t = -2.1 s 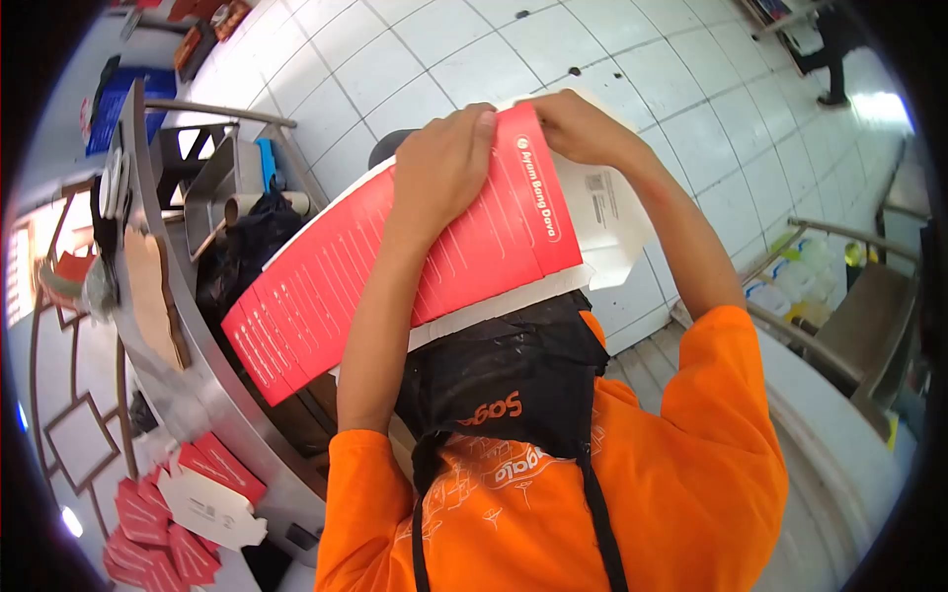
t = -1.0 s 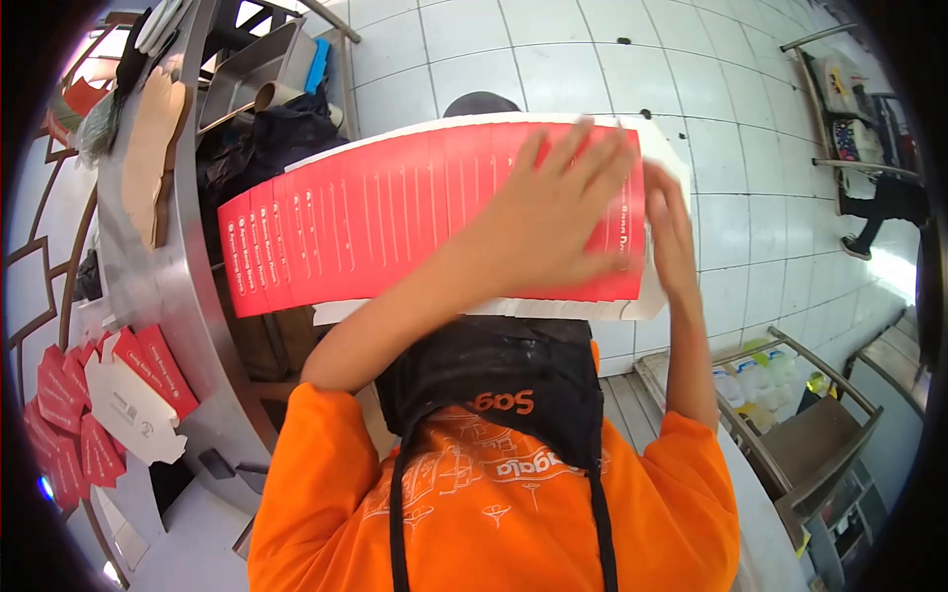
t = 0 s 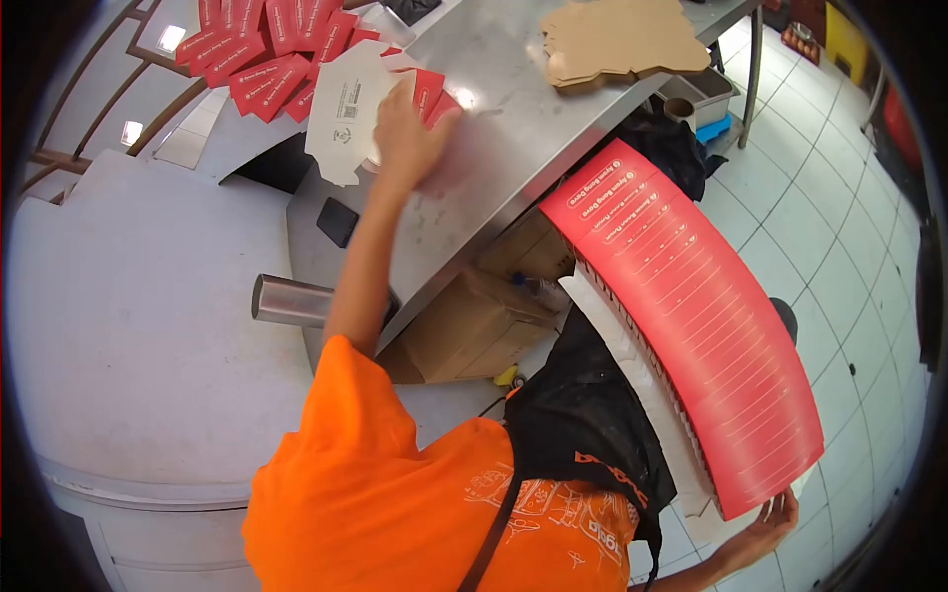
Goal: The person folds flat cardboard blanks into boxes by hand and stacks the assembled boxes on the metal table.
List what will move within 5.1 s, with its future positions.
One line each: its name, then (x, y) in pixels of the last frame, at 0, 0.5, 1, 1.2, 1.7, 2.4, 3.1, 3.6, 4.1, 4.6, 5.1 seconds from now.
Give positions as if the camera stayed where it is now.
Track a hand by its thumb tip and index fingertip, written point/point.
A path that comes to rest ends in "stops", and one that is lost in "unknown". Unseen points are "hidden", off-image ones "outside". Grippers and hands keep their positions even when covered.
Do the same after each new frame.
long nested stack of red boxes: (693, 318) (693, 326) (693, 326) (693, 326) (692, 333) (690, 338) (687, 329) (687, 333) (684, 327) (676, 336) (676, 333)
red box with white lid: (378, 111) (614, 16) (854, 527) (789, 553) (775, 541) (771, 541) (764, 518) (762, 515) (764, 513) (763, 505) (773, 494)
left hand: (453, 116)/(414, 88) (599, 80)/(631, 63) (822, 523)/(822, 532) (838, 491)/(857, 486) (824, 455)/(824, 450) (822, 462)/(825, 455) (812, 457)/(817, 441) (811, 457)/(815, 440) (818, 452)/(818, 440) (812, 446)/(805, 428) (809, 447)/(800, 428)
right hand: (788, 523)/(789, 491) (819, 489)/(848, 478) (802, 514)/(815, 514) (780, 517)/(786, 506) (781, 508)/(770, 493) (773, 507)/(760, 502) (700, 523)/(713, 505) (698, 509)/(707, 496) (801, 465)/(803, 456) (802, 459)/(798, 456) (786, 442)/(821, 424)

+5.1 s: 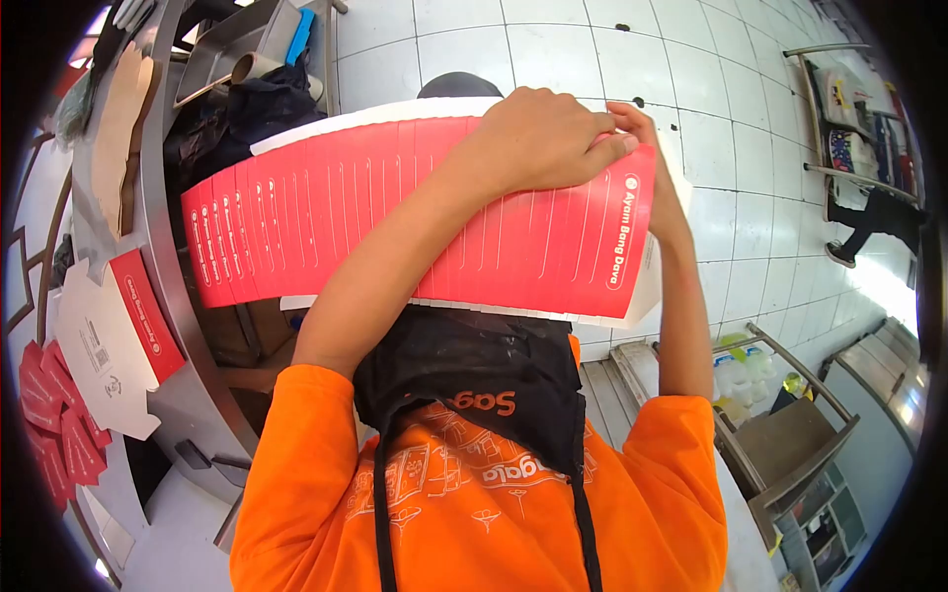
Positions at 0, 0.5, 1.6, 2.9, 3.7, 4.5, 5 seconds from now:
long nested stack of red boxes: (407, 210) (411, 204) (395, 180) (395, 180) (395, 180) (395, 180) (420, 195)
red box with white lid: (118, 340) (118, 340) (118, 340) hidden hidden (724, 261) (727, 259)
left hand: (620, 144)/(592, 137) (625, 215)/(631, 120) (674, 336)/(719, 294) outside (145, 170)/(129, 172) unknown
right hand: (589, 169)/(609, 108) (643, 189)/(640, 154) (699, 172)/(691, 162) outside (695, 206)/(705, 161) (658, 232)/(662, 221) (666, 240)/(663, 230)

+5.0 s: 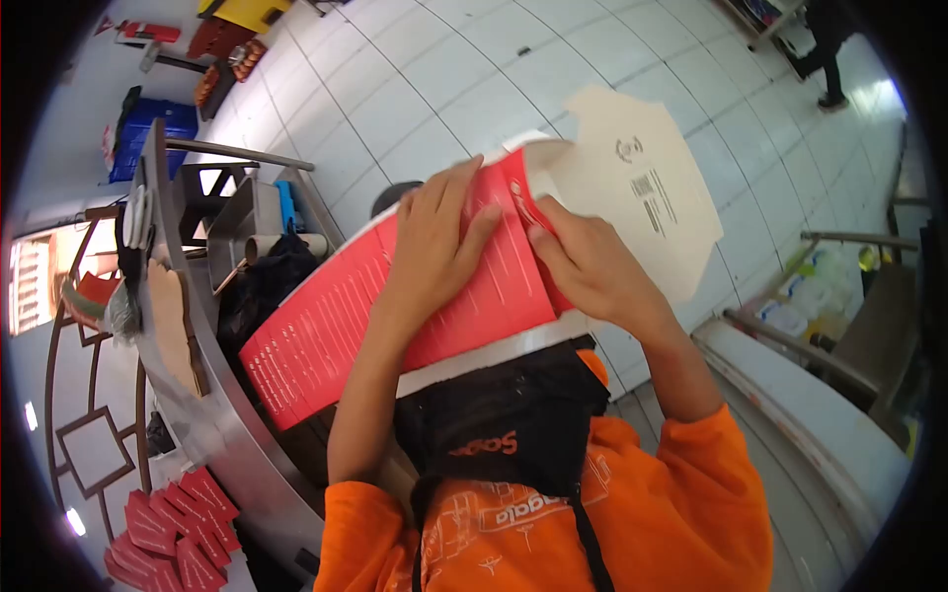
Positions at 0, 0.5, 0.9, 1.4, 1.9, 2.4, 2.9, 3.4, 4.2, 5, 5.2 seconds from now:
long nested stack of red boxes: (397, 296) (412, 297) (416, 293) (404, 290) (398, 293) (425, 286) (425, 287) (413, 286) (426, 286) (382, 299) (384, 298)
red box with white lid: (615, 200) (611, 215) (612, 192) (646, 198) (601, 200) (577, 217) (575, 208) (578, 211) (570, 212) (566, 231) (571, 233)
left hand: (498, 214)/(479, 162) (509, 209)/(489, 166) (508, 209)/(489, 164) (551, 321)/(551, 312) (548, 322)/(555, 320) (547, 317)/(540, 282) (518, 183)/(493, 150) (523, 187)/(495, 150) (519, 179)/(491, 143) (486, 169)/(487, 159) (480, 172)/(478, 163)
right hand: (541, 227)/(544, 220) (544, 223)/(543, 227) (540, 225)/(543, 237) (598, 190)/(594, 206) (536, 232)/(550, 242) (526, 221)/(537, 239) (596, 291)/(587, 276) (588, 292)/(577, 283) (578, 283)/(578, 284) (576, 252)/(561, 230) (520, 181)/(514, 167)

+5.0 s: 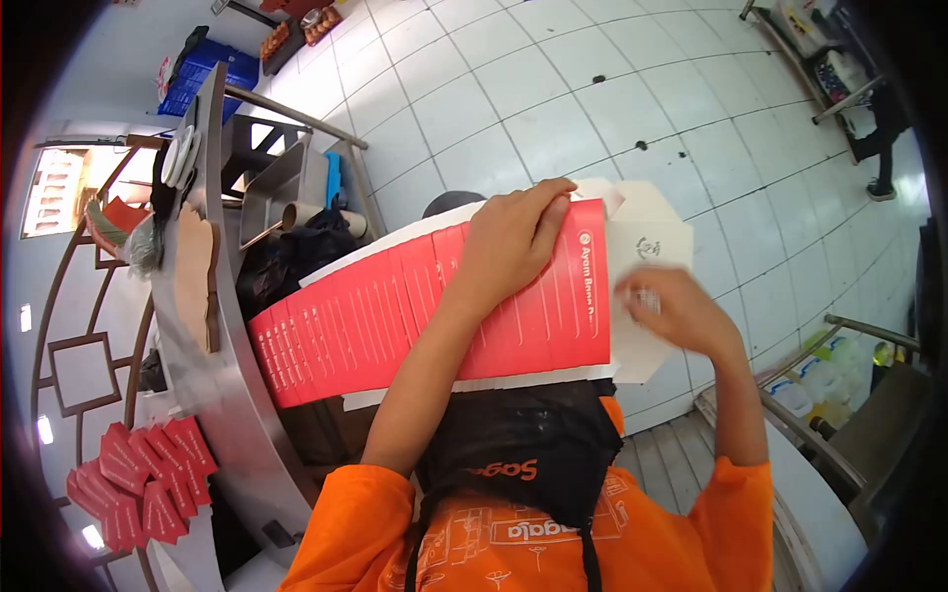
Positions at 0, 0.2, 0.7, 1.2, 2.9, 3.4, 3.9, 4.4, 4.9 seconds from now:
long nested stack of red boxes: (427, 308) (430, 306) (440, 314) (435, 317) (432, 263) stops
red box with white lid: (622, 281) (625, 284) (617, 290) (596, 266) hidden hidden hidden hidden hidden
left hand: (564, 204)/(565, 193) (558, 206)/(555, 195) (554, 216)/(553, 213) (557, 211)/(545, 228) unknown
right hand: (628, 305)/(618, 280) (590, 222)/(586, 205) (578, 231)/(572, 211) (538, 219)/(540, 185) unknown

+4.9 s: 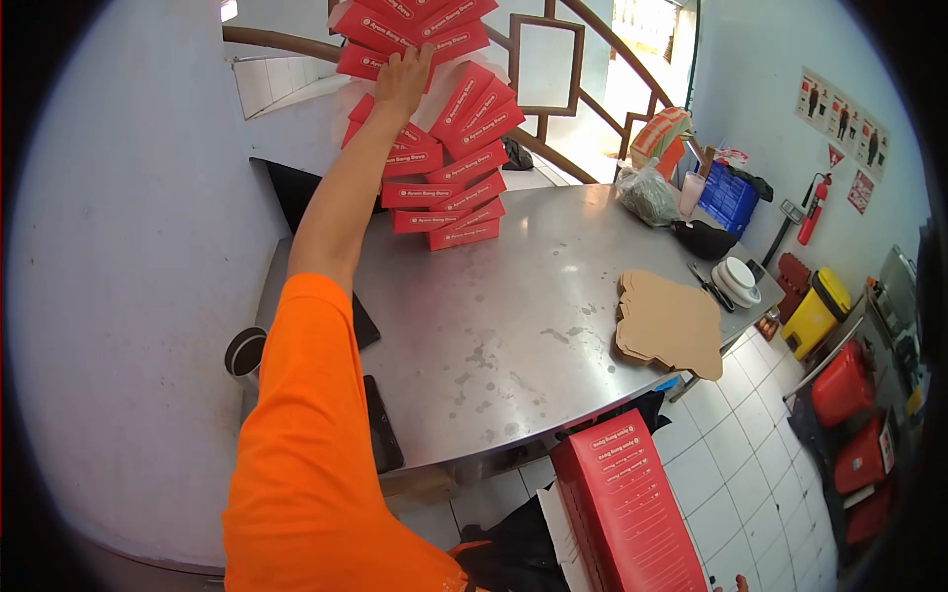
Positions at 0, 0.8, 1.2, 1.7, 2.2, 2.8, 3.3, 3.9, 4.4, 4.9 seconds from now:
long nested stack of red boxes: (630, 521) (630, 521) (630, 521) (630, 521) (630, 564) (614, 585) (621, 574) (616, 575) stops
loose pile of red boxes: (412, 30) (549, 249) (593, 306) (573, 304) (595, 329) stops
red box with white lid: hidden (545, 165) (607, 227) (843, 329) hidden outside outside outside stops
left hand: (416, 70)/(424, 50) (575, 351)/(619, 321) (572, 394)/(610, 370) (584, 399)/(587, 367) outside outside outside stops
right hand: (719, 589)/(741, 576) (716, 419)/(741, 373) (637, 313)/(635, 303) (773, 367)/(777, 346) outside outside outside outside outside outside

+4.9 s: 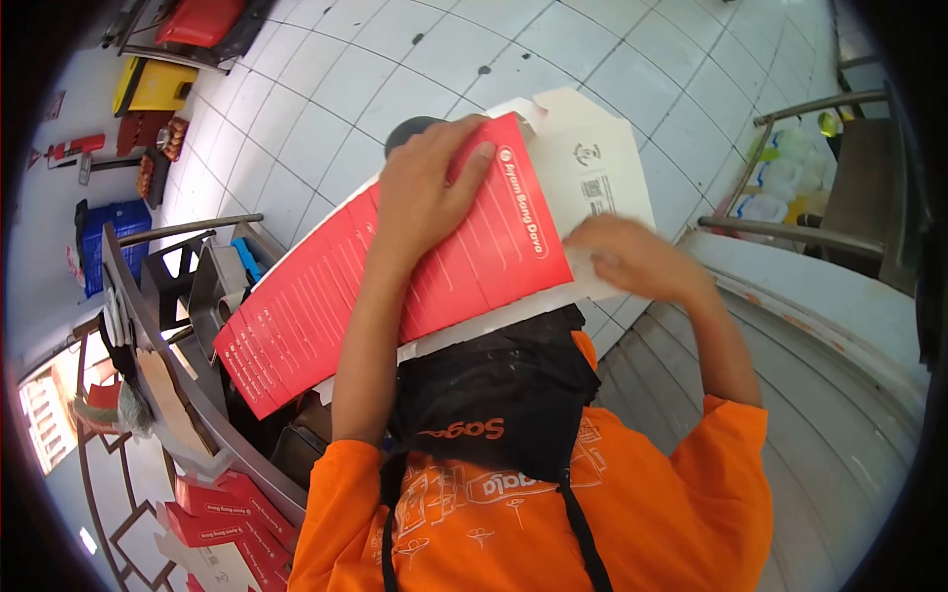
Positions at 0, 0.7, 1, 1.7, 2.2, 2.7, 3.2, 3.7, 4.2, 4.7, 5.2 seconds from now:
long nested stack of red boxes: (385, 274) (376, 279) (379, 277) (391, 278) (373, 266) (364, 263) (367, 272) (367, 272) (382, 267) (387, 272) (394, 270)
red box with white lid: (566, 192) (549, 193) (537, 184) (534, 188) hidden hidden hidden hidden hidden hidden hidden
red box with white lid: (210, 554) (210, 554) (210, 554) (210, 554) (210, 554) (213, 557) (142, 569) (591, 31) (603, 162) (579, 172) (580, 172)
left hand: (486, 147)/(476, 121) (455, 130)/(457, 127) (444, 131)/(450, 133) (531, 303)/(475, 206) (226, 460)/(198, 464) (244, 554)/(231, 548) (176, 565)/(143, 546) (469, 149)/(485, 105) (475, 131)/(472, 112) (486, 126)/(477, 110) (502, 139)/(480, 113)
right hand: (590, 252)/(564, 230) (491, 142)/(487, 141) (463, 151)/(458, 113) (555, 272)/(534, 266) (588, 101)/(541, 100) (493, 95)/(481, 97) (405, 126)/(383, 87) (558, 148)/(565, 136) (529, 182)/(535, 203) (526, 203)/(523, 224) (592, 256)/(586, 253)

